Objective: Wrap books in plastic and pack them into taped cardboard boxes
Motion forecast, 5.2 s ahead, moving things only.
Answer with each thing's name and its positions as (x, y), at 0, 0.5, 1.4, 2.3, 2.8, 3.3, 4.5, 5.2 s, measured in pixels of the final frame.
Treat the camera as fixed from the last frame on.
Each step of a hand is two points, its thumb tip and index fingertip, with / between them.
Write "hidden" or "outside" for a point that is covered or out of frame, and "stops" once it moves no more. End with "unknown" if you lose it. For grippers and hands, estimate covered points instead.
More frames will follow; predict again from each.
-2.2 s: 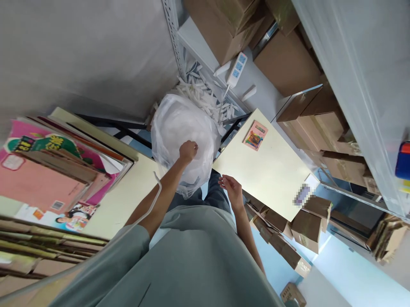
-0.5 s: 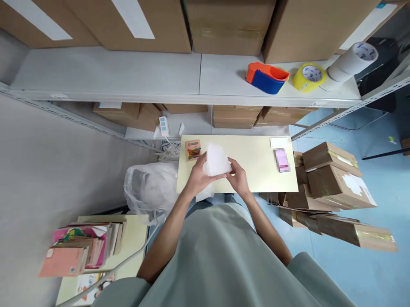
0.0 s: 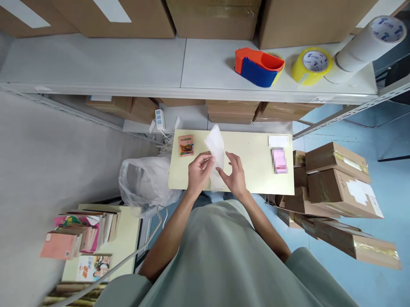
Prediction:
translucent white plastic wrapping sheet: (216, 152) (224, 155) (225, 151) (195, 151) (203, 155) (221, 161) stops
left hand: (215, 157)/(214, 157) (221, 157)/(222, 158) (190, 141)/(206, 147) (169, 147)/(166, 150) unknown
right hand: (219, 167)/(223, 153) (226, 160)/(220, 159) (242, 150)/(240, 153) (234, 159)/(241, 151) (237, 156)/(237, 156) (259, 166)/(259, 167) (242, 164)/(247, 155) (208, 164)/(211, 155)

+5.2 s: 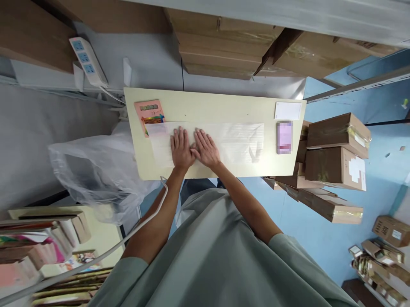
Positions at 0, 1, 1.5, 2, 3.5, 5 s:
small pink picture book: (151, 117) (151, 117) (151, 117) hidden (238, 146) (236, 146)
left hand: (195, 144)/(186, 129) (197, 145)/(186, 130) (178, 132)/(168, 124) unknown
right hand: (192, 148)/(195, 133) (226, 146)/(233, 133) (226, 147)/(233, 132) (225, 147)/(233, 132) (244, 153)/(242, 156) (240, 144)/(236, 135)

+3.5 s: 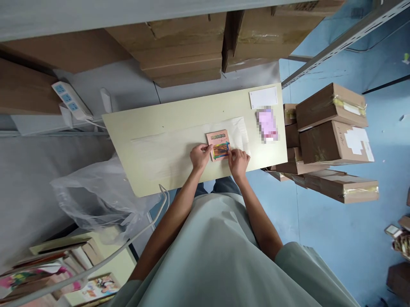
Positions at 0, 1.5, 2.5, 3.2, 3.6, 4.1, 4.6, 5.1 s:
translucent white plastic wrapping sheet: (189, 149) (184, 152) (182, 152) (190, 148) (187, 149) (190, 150) (203, 144) (183, 148)
small pink picture book: (219, 145) (217, 144) (216, 143) (203, 147) (197, 148) (198, 149) (211, 144) (190, 147)
left hand: (212, 145)/(210, 148) (208, 147)/(210, 145) (224, 149)/(213, 144) (206, 161)/(211, 164) (200, 160)/(205, 170) (186, 155)/(188, 143) (204, 155)/(201, 142) (195, 162)/(182, 150)
right hand: (230, 150)/(230, 154) (223, 143)/(218, 134) (225, 147)/(213, 143) (206, 134)/(206, 130) (198, 131)/(198, 129) (206, 141)/(208, 128) (219, 143)/(221, 139) (194, 161)/(189, 158)

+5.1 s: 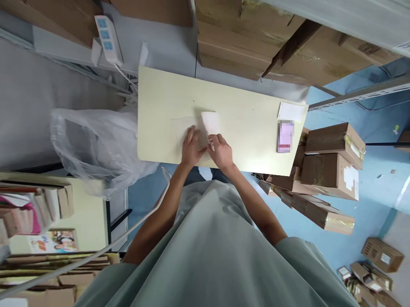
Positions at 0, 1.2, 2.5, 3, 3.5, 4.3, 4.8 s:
translucent white plastic wrapping sheet: (205, 128) (226, 130) (215, 136) (182, 116) (160, 108) stops
small pink picture book: (211, 129) (231, 132) (215, 136) (182, 116) (160, 108) stops
left hand: (207, 146)/(200, 130) (225, 148)/(222, 130) (207, 155)/(211, 144) (176, 137)/(180, 126) (162, 143)/(163, 133) (135, 194)/(139, 189) (66, 292)/(65, 282)
right hand: (210, 143)/(206, 139) (242, 146)/(242, 143) (229, 149)/(225, 142) (198, 130)/(194, 123) (170, 135)/(168, 126) (165, 185)/(169, 180) (120, 261)/(130, 243)

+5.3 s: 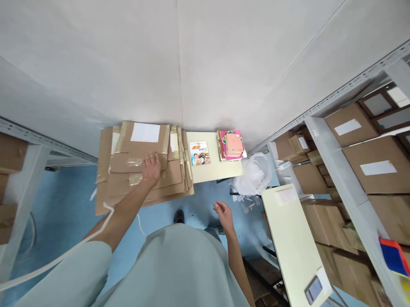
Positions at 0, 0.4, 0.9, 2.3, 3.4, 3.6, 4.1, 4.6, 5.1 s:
small cardboard box with white label: (141, 147) (139, 143) (189, 150) (315, 245) (314, 230) (316, 230) (319, 233) stops
left hand: (160, 166)/(157, 154) (157, 156)/(160, 149) (196, 143)/(186, 140) (325, 240)/(318, 224) (314, 220)/(302, 212) (311, 219)/(301, 212) (316, 223)/(303, 215) (318, 232)/(313, 223) (312, 224)/(314, 216)
right hand: (215, 204)/(214, 202) (227, 205)/(224, 204) (258, 202)/(251, 199) (326, 273)/(322, 266) (332, 247)/(323, 242) (334, 248)/(326, 242) (337, 251)/(328, 244) (334, 260)/(329, 253) (330, 254)/(324, 251)

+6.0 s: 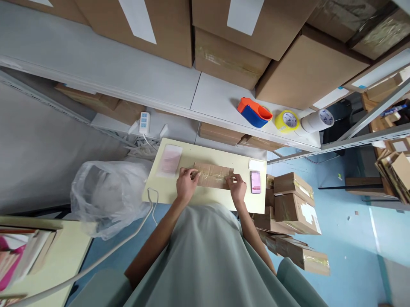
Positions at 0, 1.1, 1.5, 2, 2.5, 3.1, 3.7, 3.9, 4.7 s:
small cardboard box with white label: (212, 177) (220, 173) (219, 175) (221, 175) (217, 176) (217, 176) (217, 176) (217, 176) (212, 174)
orange and blue tape dispenser: (254, 113) (254, 113) (254, 113) (254, 113) (249, 110) (230, 134) (214, 170) (213, 177) (220, 176)
left hand: (200, 173)/(197, 172) (204, 166)/(202, 166) (205, 169)/(202, 169) (208, 164)/(208, 163) (231, 132)/(234, 132) (194, 151)/(197, 146) (192, 165)/(197, 165) (192, 169)/(197, 171) (196, 168)/(196, 162)
right hand: (227, 175)/(230, 177) (240, 174)/(238, 174) (240, 176)/(237, 175) (243, 171)/(240, 171) (249, 116)/(256, 110) (225, 142)/(232, 133) (215, 179)/(216, 165) (214, 185)/(220, 171) (208, 177)/(230, 180)

